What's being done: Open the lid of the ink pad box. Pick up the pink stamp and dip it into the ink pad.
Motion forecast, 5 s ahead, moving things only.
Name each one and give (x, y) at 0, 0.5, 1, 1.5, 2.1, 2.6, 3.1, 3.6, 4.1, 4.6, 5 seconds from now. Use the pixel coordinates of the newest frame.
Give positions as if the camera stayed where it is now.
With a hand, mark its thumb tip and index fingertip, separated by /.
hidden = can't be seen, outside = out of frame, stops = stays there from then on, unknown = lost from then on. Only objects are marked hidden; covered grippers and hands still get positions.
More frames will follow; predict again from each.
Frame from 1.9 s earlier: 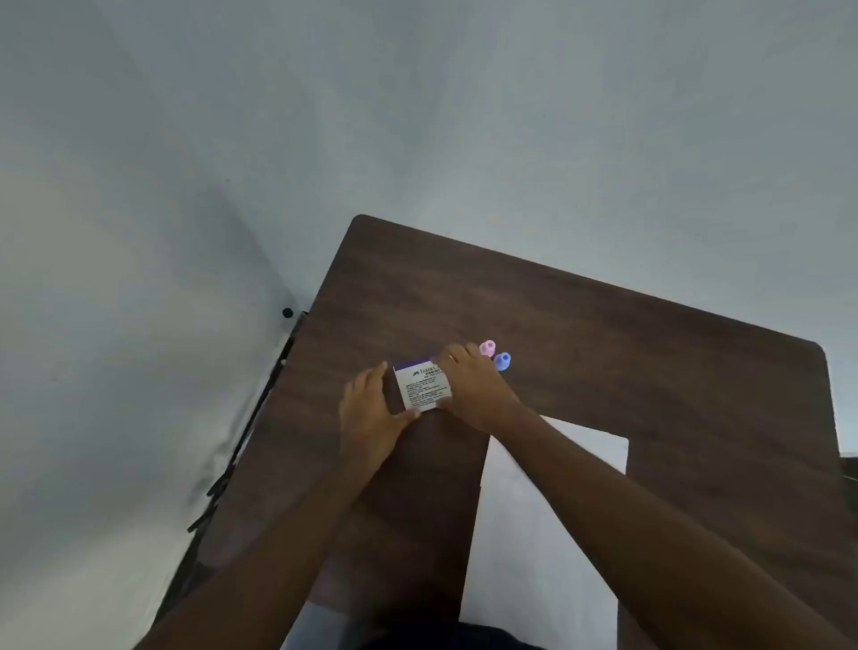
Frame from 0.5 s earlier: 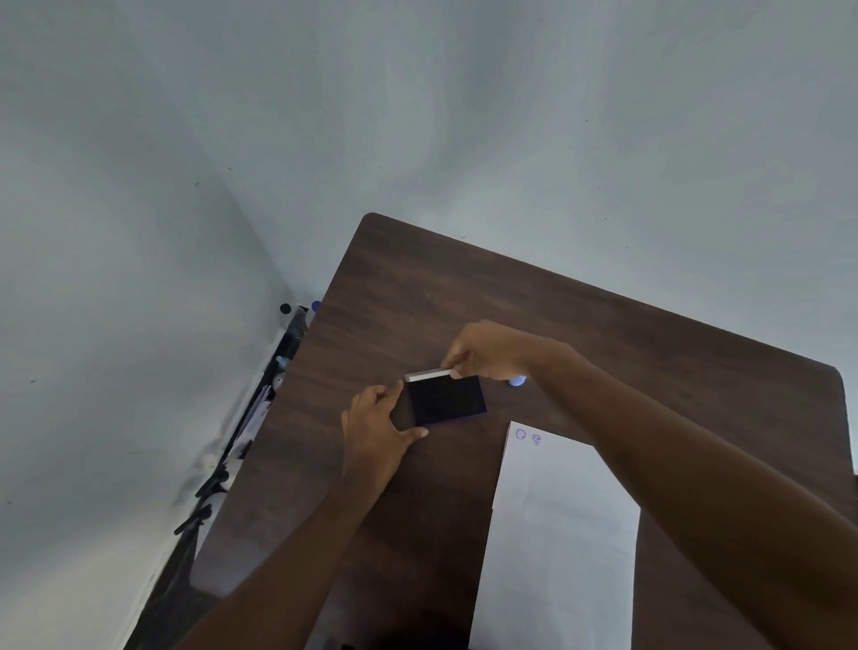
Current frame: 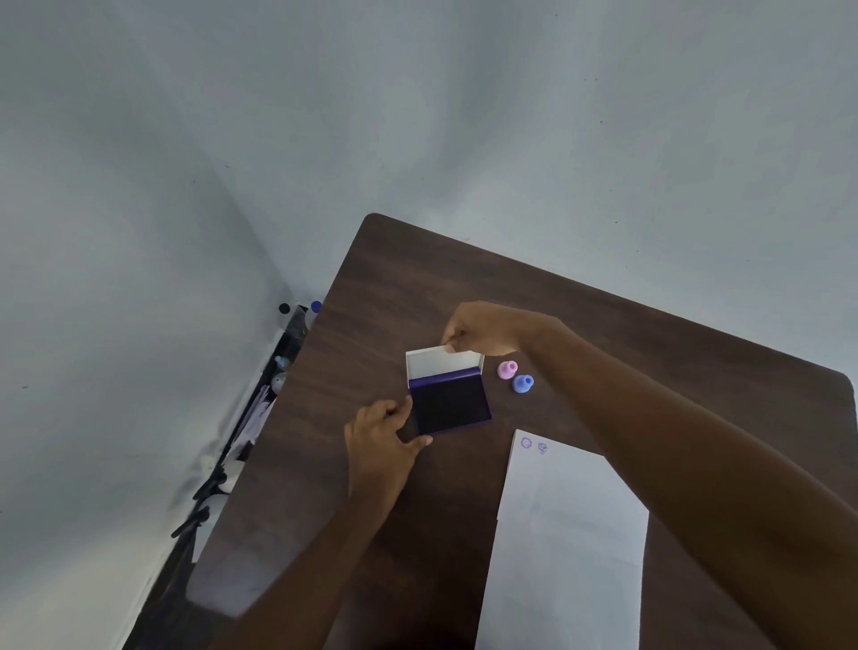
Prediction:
pink stamp cap: hidden hidden hidden hidden hidden (495, 378) (498, 384) (424, 384) (400, 401) stops
left hand: (428, 442)/(406, 401) (428, 445)/(407, 404) (429, 446)/(405, 404) (428, 464)/(395, 408) (448, 420)/(447, 402) (493, 379)/(495, 371) (495, 385)/(496, 375) (428, 397)/(423, 371) (398, 404)/(387, 391) (396, 416)/(391, 389) (414, 424)/(389, 379)
right hand: (448, 345)/(445, 351) (441, 329)/(439, 330) (445, 324)/(439, 329) (509, 363)/(522, 366) (512, 358)/(517, 377) (500, 381)/(500, 374) (505, 381)/(501, 379) (518, 386)/(496, 377) (520, 382)/(496, 367) (524, 378)/(501, 369) (513, 374)/(500, 374)

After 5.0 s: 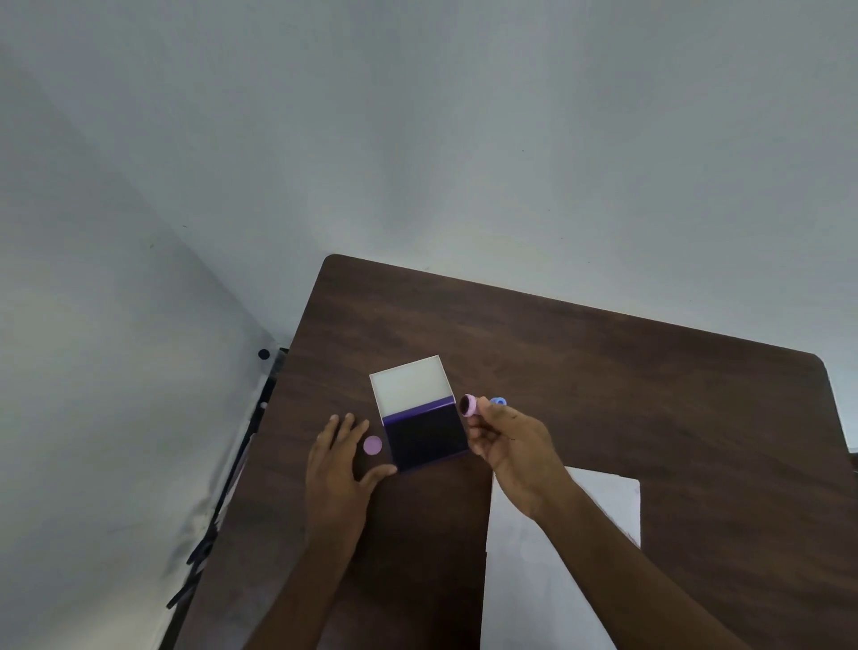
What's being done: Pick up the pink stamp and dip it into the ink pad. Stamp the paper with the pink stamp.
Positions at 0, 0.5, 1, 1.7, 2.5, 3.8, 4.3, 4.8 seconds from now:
pink stamp: (469, 405) (438, 434) (428, 438) (422, 438) (445, 446) (546, 478) (539, 479) (537, 477)
left hand: (391, 465)/(362, 421) (423, 475)/(383, 403) (412, 472)/(384, 407) (409, 472)/(381, 407) (412, 479)/(380, 404) (523, 490)/(514, 460) (516, 489)/(510, 459) (517, 484)/(510, 452)
right hand: (480, 403)/(468, 405) (431, 428)/(438, 429) (421, 439)/(426, 431) (417, 439)/(421, 430) (441, 448)/(450, 444) (549, 473)/(543, 481) (540, 474)/(537, 480) (538, 471)/(539, 477)

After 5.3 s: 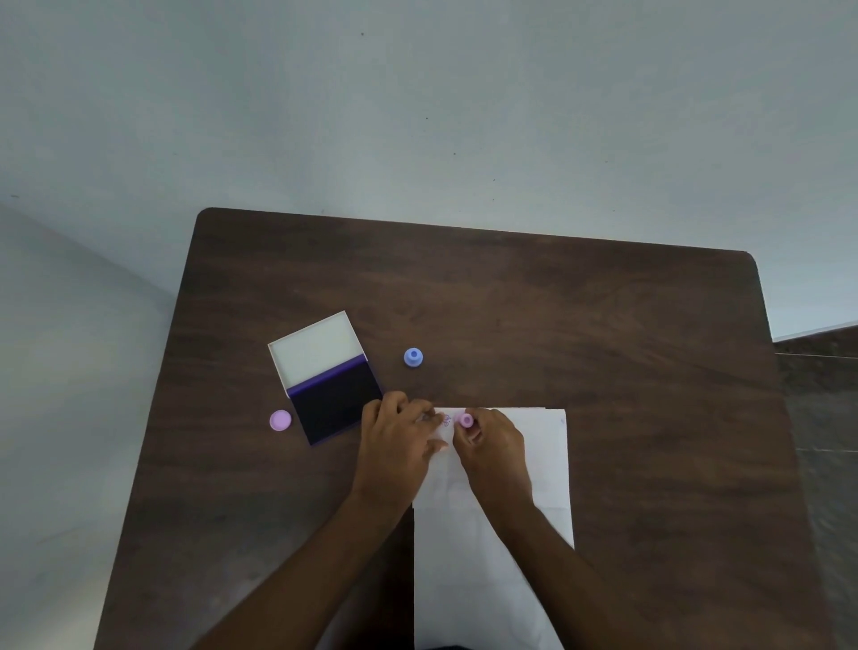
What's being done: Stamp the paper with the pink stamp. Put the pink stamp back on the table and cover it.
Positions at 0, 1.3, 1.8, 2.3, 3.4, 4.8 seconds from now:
pink stamp: (465, 421) (506, 424) (434, 428) (355, 400) (353, 401) (341, 410)
pink stamp cap: (280, 420) (280, 420) (280, 420) (280, 420) (273, 418) (326, 413)
left hand: (444, 435)/(436, 400) (456, 447)/(442, 412) (354, 448)/(345, 435) (283, 433)/(264, 416) (281, 419)/(274, 408) (328, 424)/(324, 401)
right hand: (456, 420)/(467, 423) (501, 422)/(503, 431) (428, 430)/(434, 418) (354, 406)/(358, 389) (350, 405)/(356, 390) (333, 418)/(340, 400)

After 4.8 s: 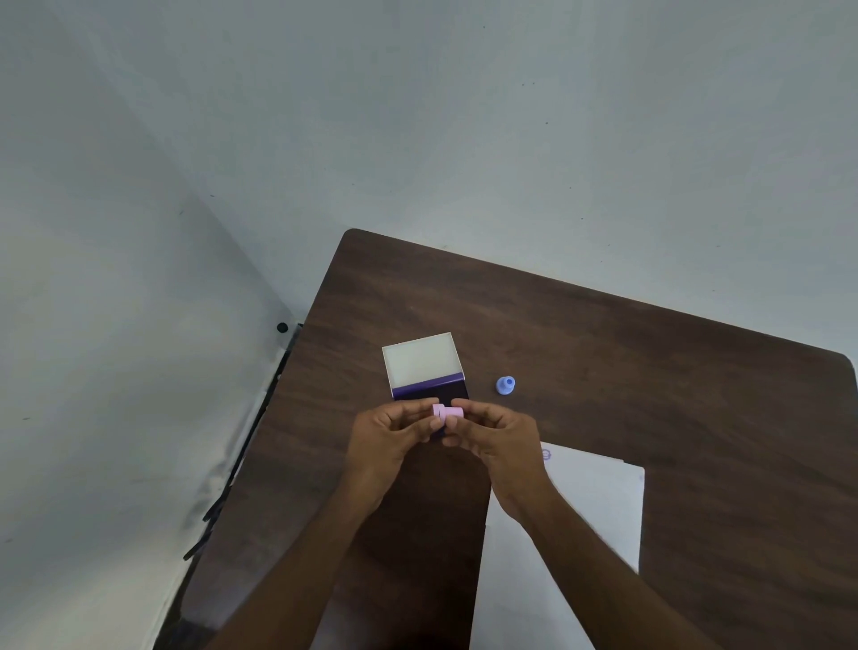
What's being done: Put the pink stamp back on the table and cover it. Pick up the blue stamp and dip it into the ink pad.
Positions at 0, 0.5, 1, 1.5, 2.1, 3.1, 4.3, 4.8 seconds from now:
pink stamp: (452, 411) (455, 413) (457, 416) (496, 378) (491, 373) stops
pink stamp cap: (437, 411) (441, 412) (445, 416) (485, 380) hidden hidden hidden hidden
blue stamp: (505, 385) (505, 385) (505, 385) (505, 385) (505, 385) (501, 386) (482, 405) (480, 401)
blue stamp cap: hidden hidden hidden hidden hidden (492, 387) (470, 401) (404, 404)
left hand: (440, 420)/(435, 401) (446, 422)/(437, 394) (453, 427)/(440, 403) (438, 420)/(416, 379) (432, 419)/(421, 380) (466, 413)/(459, 382) (470, 412)/(462, 389) (407, 417)/(404, 394)
right hand: (446, 416)/(452, 403) (458, 418)/(453, 407) (463, 422)/(456, 411) (499, 378)/(506, 369) (489, 369)/(495, 367) (509, 386)/(507, 383) (495, 400)/(481, 398) (490, 399)/(478, 396)

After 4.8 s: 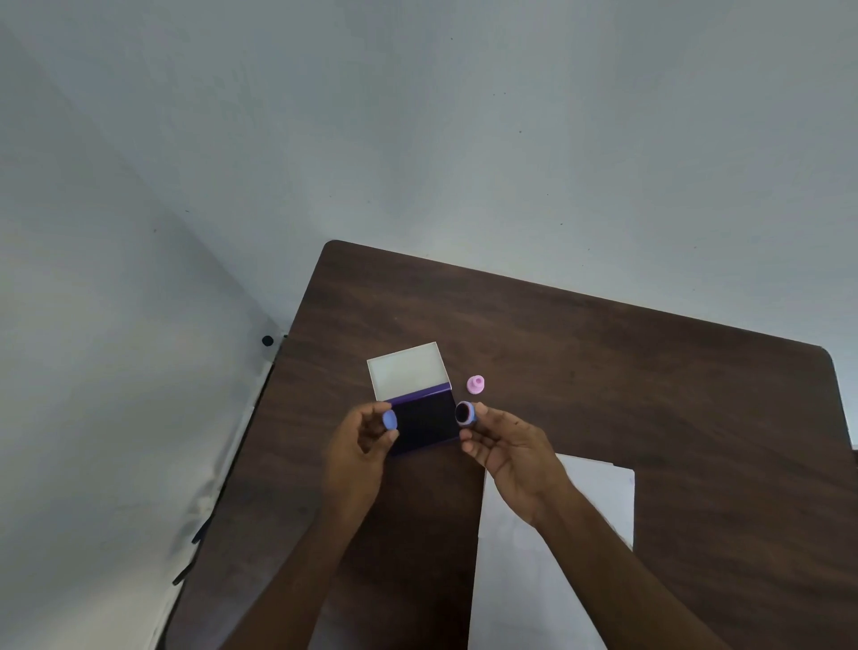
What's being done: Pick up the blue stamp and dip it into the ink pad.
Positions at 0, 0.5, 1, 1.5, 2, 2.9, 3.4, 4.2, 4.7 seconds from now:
blue stamp: (466, 413) (463, 410) (456, 411) (452, 416) (455, 419) (453, 413) (450, 418) (453, 416) (460, 417)
blue stamp cap: (390, 420) (367, 436) stops
left hand: (394, 432)/(390, 410) (367, 443)/(364, 426) (363, 448)/(358, 419) (454, 440)/(431, 399) (452, 446)/(425, 407) (456, 432)/(429, 397) (459, 445)/(433, 399) (459, 429)/(420, 405) (436, 456)/(411, 409)
right hand: (476, 412)/(464, 409) (474, 412)/(456, 408) (462, 414)/(435, 407) (461, 417)/(438, 408) (464, 417)/(440, 410) (466, 413)/(438, 405) (458, 412)/(429, 406) (461, 416)/(431, 406) (466, 418)/(451, 419)

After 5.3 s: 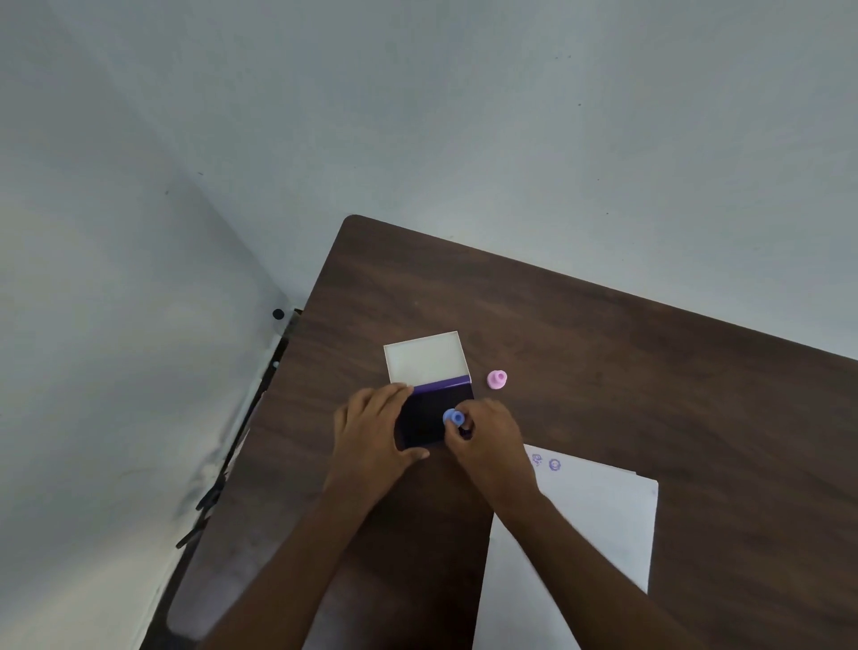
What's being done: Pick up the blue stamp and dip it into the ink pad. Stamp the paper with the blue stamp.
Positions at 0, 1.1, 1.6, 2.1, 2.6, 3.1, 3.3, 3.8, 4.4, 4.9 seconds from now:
blue stamp: (454, 418) (440, 418) (534, 474) (595, 493) (586, 480) (577, 473) (575, 471) (572, 470) stops
left hand: (428, 454)/(404, 387) (422, 456)/(403, 392) (475, 469)/(469, 423) (558, 492)/(558, 453) (556, 494)/(544, 447) stops
right hand: (448, 419)/(457, 412) (430, 424)/(439, 408) (522, 481)/(536, 470) (587, 499)/(596, 493) (576, 484)/(587, 477) (566, 476)/(578, 468) (565, 475)/(577, 466) (560, 476)/(574, 467) (555, 473)/(569, 469) (555, 472)/(570, 465)

